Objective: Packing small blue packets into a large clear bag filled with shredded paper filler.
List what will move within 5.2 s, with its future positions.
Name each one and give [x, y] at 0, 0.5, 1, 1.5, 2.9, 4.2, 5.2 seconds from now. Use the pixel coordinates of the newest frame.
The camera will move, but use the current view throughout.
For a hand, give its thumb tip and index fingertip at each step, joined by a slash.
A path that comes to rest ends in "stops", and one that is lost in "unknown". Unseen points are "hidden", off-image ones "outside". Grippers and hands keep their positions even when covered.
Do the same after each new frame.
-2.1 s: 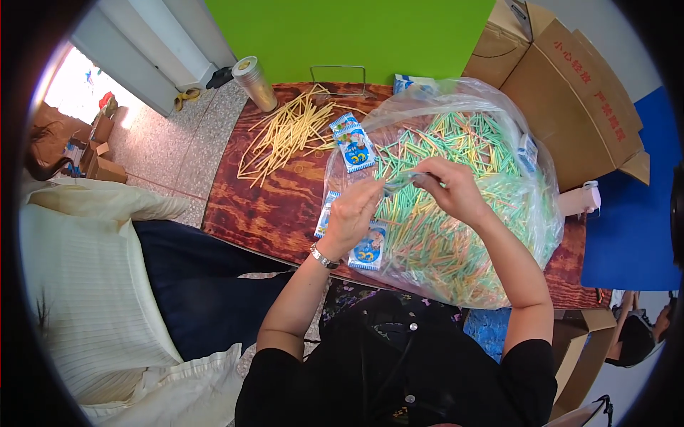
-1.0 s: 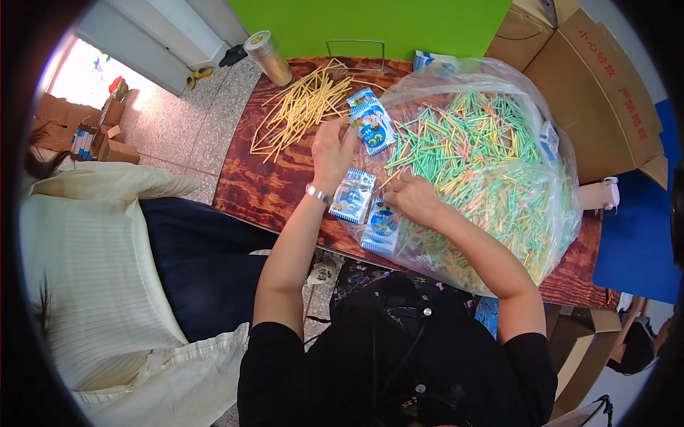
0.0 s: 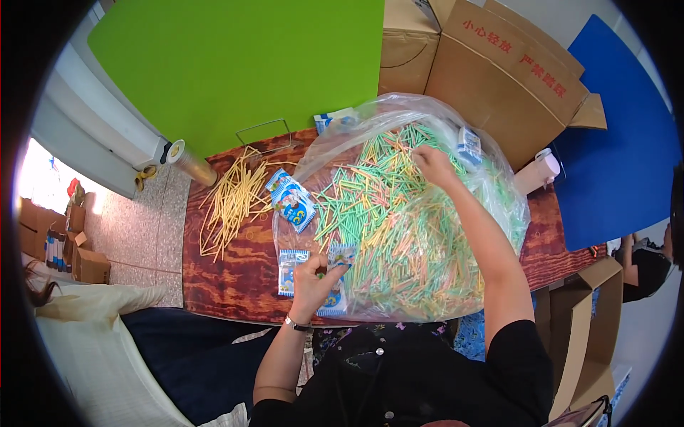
small blue packet: [341, 259] [344, 262] [346, 276] [348, 277] [349, 245] [319, 226] [300, 216]
small blue packet: [333, 300] [333, 300] [333, 300] [333, 300] [333, 300] [333, 300] [321, 287]
bunch of pastel candy straws: hidden hidden hidden [421, 168] [368, 237] hidden hidden
left hand: [340, 269]/[329, 274] [348, 276]/[334, 279] [351, 285]/[337, 290] [354, 287]/[337, 293] [341, 253]/[333, 250] [306, 231]/[306, 229] [312, 263]/[309, 253]
right hand: [410, 160]/[412, 154] [431, 168]/[438, 163] [421, 163]/[437, 165] [420, 164]/[425, 163] [391, 240]/[396, 231] [342, 225]/[335, 219] [332, 256]/[328, 250]

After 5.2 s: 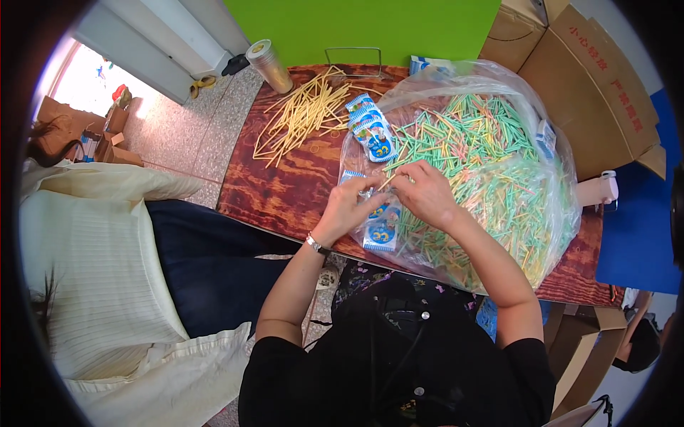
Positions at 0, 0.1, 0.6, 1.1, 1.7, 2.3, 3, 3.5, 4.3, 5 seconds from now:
small blue packet: [383, 217] [394, 197] [411, 194] [388, 205] [400, 205] [448, 166] [460, 199] [437, 182] [437, 188] [438, 189]
bunch of pastel candy straws: hidden hidden hidden hidden [506, 136] [490, 174] [483, 175] [486, 191] [458, 184] hidden
left hand: [379, 191]/[378, 180] [385, 195]/[385, 187] [403, 203]/[394, 200] [383, 210]/[376, 212] [399, 210]/[390, 210] [449, 173]/[451, 164] [460, 199]/[470, 189] [427, 189]/[420, 182] [423, 195]/[428, 186] [429, 193]/[429, 183]
right hand: [401, 191]/[399, 182] [404, 185]/[403, 175] [418, 192]/[412, 173] [507, 128]/[510, 120] [509, 142]/[512, 137] [491, 172]/[478, 172] [473, 176]/[462, 173] [491, 208]/[497, 197] [468, 202]/[481, 185] [459, 201]/[453, 156]

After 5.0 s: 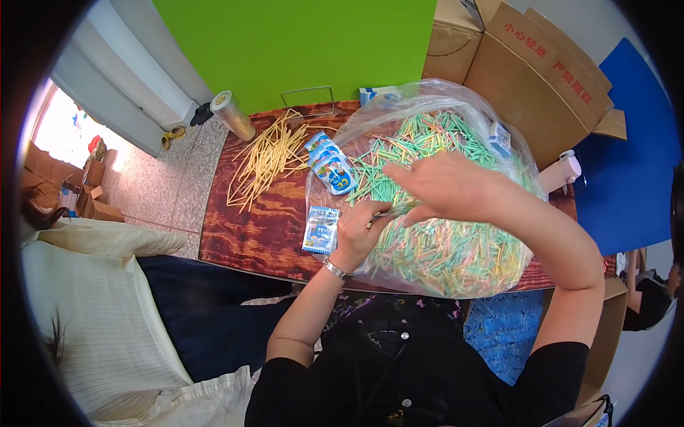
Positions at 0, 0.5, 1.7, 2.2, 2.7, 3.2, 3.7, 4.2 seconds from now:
small blue packet: [395, 209] [377, 196] [340, 179] stops
small blue packet: [357, 252] [357, 252] [351, 243] [368, 219] [365, 193] [356, 196] [359, 204] [393, 182]
bunch of pastel candy straws: hidden hidden hidden hidden hidden hidden [462, 138] [462, 160]
left hand: [388, 215]/[386, 205] [366, 208]/[364, 194] [342, 208]/[338, 204] [367, 230]/[362, 224] [370, 203]/[357, 204] [360, 203]/[358, 196] [362, 209]/[359, 197] [397, 186]/[400, 178]
right hand: [413, 216]/[401, 177] [394, 192]/[392, 187] [368, 225]/[361, 220] [375, 221]/[372, 211] [459, 138]/[457, 134] [462, 134]/[461, 124] [467, 130]/[467, 130] [460, 159]/[459, 166]

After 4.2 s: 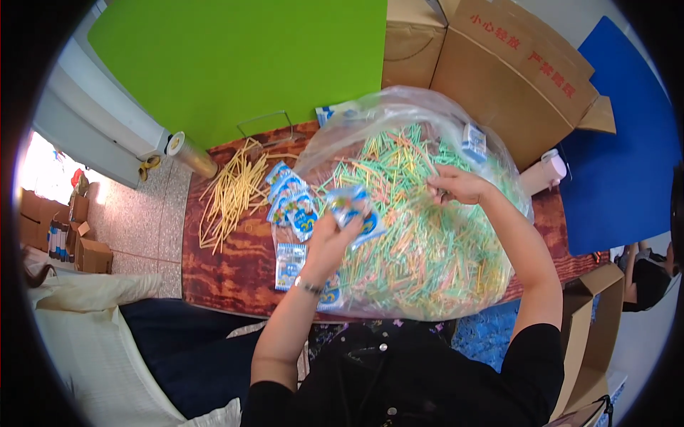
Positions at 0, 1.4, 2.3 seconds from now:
small blue packet: [355, 215] [358, 252] [302, 218]
bunch of pastel candy straws: [433, 174] [374, 240] hidden
left hand: [360, 218]/[363, 208] [357, 255]/[350, 248] [304, 230]/[292, 218]
right hand: [430, 174]/[430, 181] [391, 257]/[391, 230] [310, 207]/[314, 197]

